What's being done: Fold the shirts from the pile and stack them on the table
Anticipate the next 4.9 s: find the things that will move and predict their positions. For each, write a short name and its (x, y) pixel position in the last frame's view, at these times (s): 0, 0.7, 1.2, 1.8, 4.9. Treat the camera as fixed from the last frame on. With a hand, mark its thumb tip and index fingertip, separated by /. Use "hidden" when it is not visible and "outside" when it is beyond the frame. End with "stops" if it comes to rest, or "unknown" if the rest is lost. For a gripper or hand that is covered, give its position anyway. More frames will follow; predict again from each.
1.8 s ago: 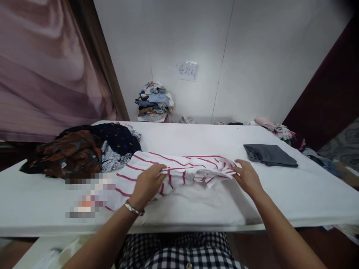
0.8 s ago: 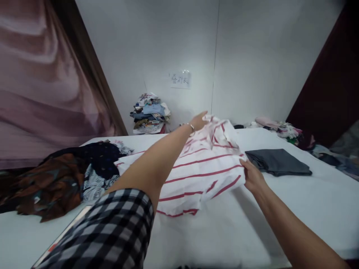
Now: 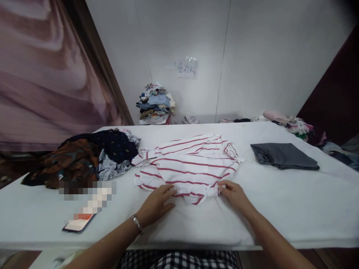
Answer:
white shirt with red stripes: (188, 167) (189, 168) (189, 173) (188, 176) (181, 176)
left hand: (171, 204)/(177, 192) (160, 184)/(161, 185) (145, 178)/(147, 179) (150, 188)/(148, 190) (136, 192)/(135, 194)
right hand: (222, 187)/(221, 183) (235, 183)/(240, 168) (225, 204)/(232, 181) (241, 191)/(236, 180) (229, 149)/(226, 149)

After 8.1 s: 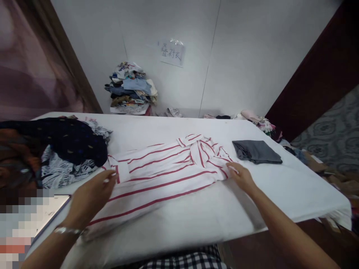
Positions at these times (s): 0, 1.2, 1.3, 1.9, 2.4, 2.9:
left hand: (116, 177)/(115, 174) (160, 108)/(160, 108) (141, 130)/(142, 127) (117, 213)/(127, 209) (113, 219)/(124, 212) (116, 219)/(122, 212)
right hand: (230, 167)/(225, 164) (219, 174)/(217, 167) (219, 174)/(218, 167) (231, 169)/(228, 167) (224, 174)/(222, 169) (232, 168)/(232, 170)

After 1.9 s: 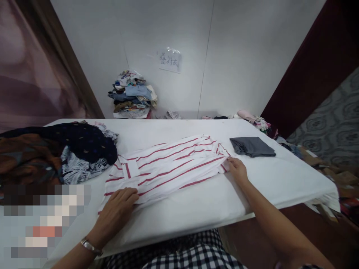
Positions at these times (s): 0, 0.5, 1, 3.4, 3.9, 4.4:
white shirt with red stripes: (168, 170) (168, 168) (167, 169) (176, 168) stops
right hand: (229, 162)/(226, 161) (223, 167)/(221, 163) (231, 162)/(230, 164) unknown

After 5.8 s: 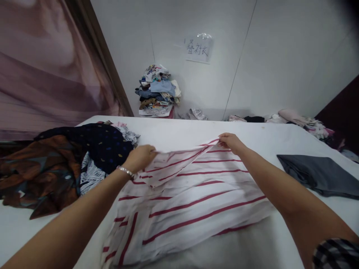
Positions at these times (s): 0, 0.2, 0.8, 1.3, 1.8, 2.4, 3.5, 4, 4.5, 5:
white shirt with red stripes: (188, 196) (187, 192) (194, 190) (188, 190) (196, 187) (195, 185) (193, 189) (190, 177) (192, 182) (192, 181)
left hand: (156, 152)/(155, 156) (152, 125)/(152, 124) (161, 173)/(160, 175) (159, 145)/(156, 141) (144, 161)/(143, 164) (139, 214)/(137, 203) (165, 173)/(165, 168) (160, 157)/(157, 152) (161, 146)/(159, 141) (156, 138)/(157, 137)
right hand: (218, 139)/(218, 138) (215, 136)/(215, 132) (217, 145)/(216, 142) (221, 145)/(221, 141) (257, 160)/(257, 162) (264, 197)/(258, 189) (229, 152)/(224, 150) (188, 132)/(189, 133) unknown

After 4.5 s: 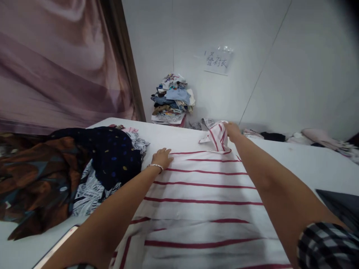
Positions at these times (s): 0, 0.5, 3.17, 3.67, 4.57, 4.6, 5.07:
white shirt with red stripes: (202, 205) (209, 213) (203, 252) (205, 264) (206, 230) (208, 231) (220, 238)
left hand: (171, 158)/(170, 151) (168, 149)/(169, 148) outside unknown

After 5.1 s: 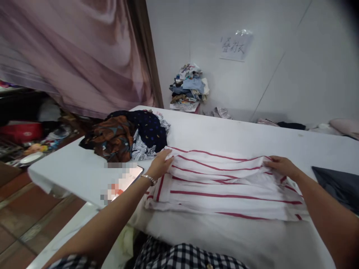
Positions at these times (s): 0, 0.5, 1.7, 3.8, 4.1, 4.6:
white shirt with red stripes: (219, 185) (221, 183) (219, 181) (256, 189) (251, 187) (213, 179)
left hand: (175, 159)/(174, 152) (172, 150)/(169, 150) (184, 165)/(186, 164) (214, 155)/(209, 152) (196, 163)/(189, 161) (174, 164)/(169, 161)
right hand: (263, 163)/(265, 164) (265, 158)/(270, 161) (246, 171)/(241, 163) (230, 181)/(224, 171) (240, 174)/(233, 167) (242, 173)/(238, 164)

